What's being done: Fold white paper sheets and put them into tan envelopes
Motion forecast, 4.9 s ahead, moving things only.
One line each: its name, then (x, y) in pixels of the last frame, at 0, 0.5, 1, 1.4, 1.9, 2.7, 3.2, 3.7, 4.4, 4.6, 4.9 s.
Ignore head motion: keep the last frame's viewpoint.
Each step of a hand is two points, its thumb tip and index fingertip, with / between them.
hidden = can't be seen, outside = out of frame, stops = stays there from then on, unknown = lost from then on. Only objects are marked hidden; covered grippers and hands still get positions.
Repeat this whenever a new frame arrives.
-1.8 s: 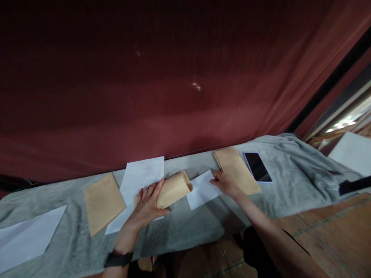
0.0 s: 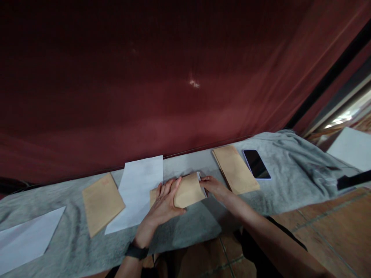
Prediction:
tan envelope: (180, 192) (180, 190) (181, 189) (183, 171) (186, 173) (183, 174) (185, 178) (183, 176) (184, 176) (183, 176) (183, 164)
left hand: (182, 210)/(180, 178) (181, 207)/(181, 177) (181, 205)/(181, 177) (176, 184)/(161, 172) (188, 193)/(175, 181) (190, 187)/(190, 177) (190, 167)/(190, 159) (187, 202)/(189, 189) (180, 199)/(175, 183) (183, 196)/(173, 180) (176, 185)/(178, 177)

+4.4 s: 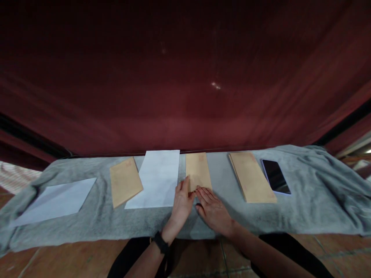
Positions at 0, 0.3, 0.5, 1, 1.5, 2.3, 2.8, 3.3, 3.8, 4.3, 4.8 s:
tan envelope: (198, 172) (198, 172) (201, 161) (203, 175) (201, 176) (202, 177) (201, 174) (199, 178) stops
left hand: (192, 193)/(190, 177) (196, 190)/(188, 174) (193, 179)/(194, 172) (203, 195)/(195, 179) (192, 194)/(193, 182) (210, 175)/(212, 166) (217, 201)/(220, 189) (221, 220)/(221, 201) (218, 226)/(219, 205) (209, 223)/(211, 208) (209, 219)/(210, 203)
right hand: (198, 207)/(194, 192) (197, 201)/(197, 185) (207, 183)/(204, 173) (219, 183)/(217, 176) (200, 212)/(199, 192) (210, 193)/(205, 205) (221, 177)/(212, 185) (205, 181)/(203, 171) (204, 178)/(205, 167) (210, 203)/(209, 189) (211, 217)/(209, 200)

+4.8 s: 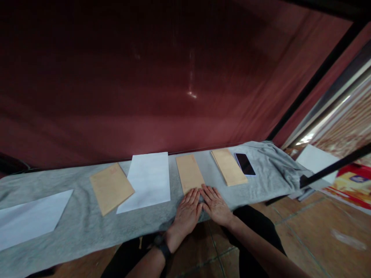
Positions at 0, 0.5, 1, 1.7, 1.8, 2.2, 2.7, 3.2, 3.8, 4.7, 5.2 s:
tan envelope: (190, 174) (190, 171) (190, 173) (191, 173) (191, 173) (190, 170) (208, 162) (228, 164) (227, 166) (230, 166) (230, 166)
white paper sheet: (148, 181) (148, 181) (148, 181) (148, 181) (148, 181) (148, 181) (148, 181) (148, 181) (148, 181) (182, 183) (194, 187)
left hand: (202, 205)/(201, 193) (198, 186)/(199, 177) (199, 171)/(198, 164) (200, 205)/(201, 193) (199, 204)/(199, 193) (194, 199)/(196, 191) (190, 191)/(191, 184) (179, 189)/(180, 182) (163, 205)/(163, 193) (199, 197)/(203, 194) (201, 192)/(196, 180)
right hand: (202, 204)/(199, 191) (200, 204)/(199, 191) (201, 203)/(200, 190) (207, 194)/(203, 187) (208, 190)/(204, 186) (203, 184)/(202, 181) (222, 172)/(221, 169) (240, 175)/(240, 173) (238, 178)/(236, 173) (210, 184)/(205, 185) (213, 187)/(210, 181)

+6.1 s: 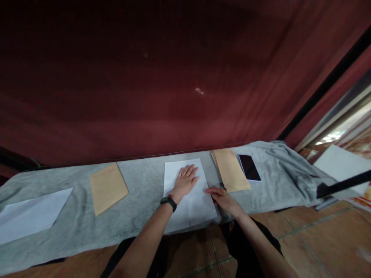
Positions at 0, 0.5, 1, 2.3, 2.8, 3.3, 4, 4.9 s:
white paper sheet: (188, 192) (187, 189) (188, 185) (187, 185) (188, 186) (189, 186) (188, 184) (186, 174)
left hand: (197, 178)/(198, 170) (176, 184)/(174, 175) (187, 195)/(187, 182) (177, 185)/(174, 174) (180, 168)/(178, 160) (169, 172)/(166, 165) (188, 213)/(185, 196) (166, 196)/(170, 195)
right hand: (211, 193)/(205, 194) (209, 189)/(203, 186) (209, 187)/(205, 181) (197, 181)/(200, 172) (188, 166)/(189, 159) (200, 167)/(204, 160) (201, 197)/(200, 184) (216, 189)/(203, 183)

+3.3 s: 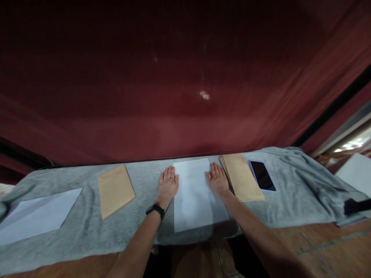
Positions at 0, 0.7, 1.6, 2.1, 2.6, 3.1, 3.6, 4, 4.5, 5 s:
white paper sheet: (197, 193) (196, 191) (194, 180) (193, 177) (193, 178) (194, 183) stops
left hand: (176, 176)/(173, 169) (196, 223)/(193, 203) (174, 203)/(178, 202) (175, 183)/(172, 178) (175, 186)/(171, 172) (173, 190)/(173, 177) (194, 185)/(194, 175) (189, 182)/(186, 172) (181, 182)/(176, 173) (193, 189)/(194, 177)
right hand: (209, 173)/(212, 165) (209, 206)/(209, 192) (226, 198)/(212, 190) (213, 185)/(212, 187) (214, 184)/(212, 179) (216, 186)/(214, 178) (193, 182)/(191, 174) (195, 181)/(197, 172) (205, 180)/(209, 170) (193, 185)/(192, 176)

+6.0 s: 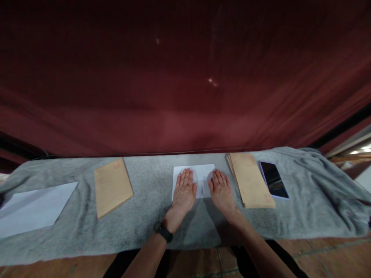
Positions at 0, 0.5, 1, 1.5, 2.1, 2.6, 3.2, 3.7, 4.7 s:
left hand: (194, 184)/(191, 172) (198, 184)/(199, 173) (193, 182)/(195, 169) (192, 178)/(189, 168) (182, 177)/(175, 167) (195, 191)/(194, 178) (179, 181)/(174, 172) (179, 181)/(178, 177) (177, 174)/(179, 171)
right hand: (209, 182)/(211, 173) (203, 184)/(202, 174) (195, 179)/(193, 170) (198, 178)/(201, 167) (209, 179)/(216, 168) (199, 191)/(201, 178) (207, 190)/(212, 176) (196, 198)/(195, 181) (208, 186)/(201, 188)

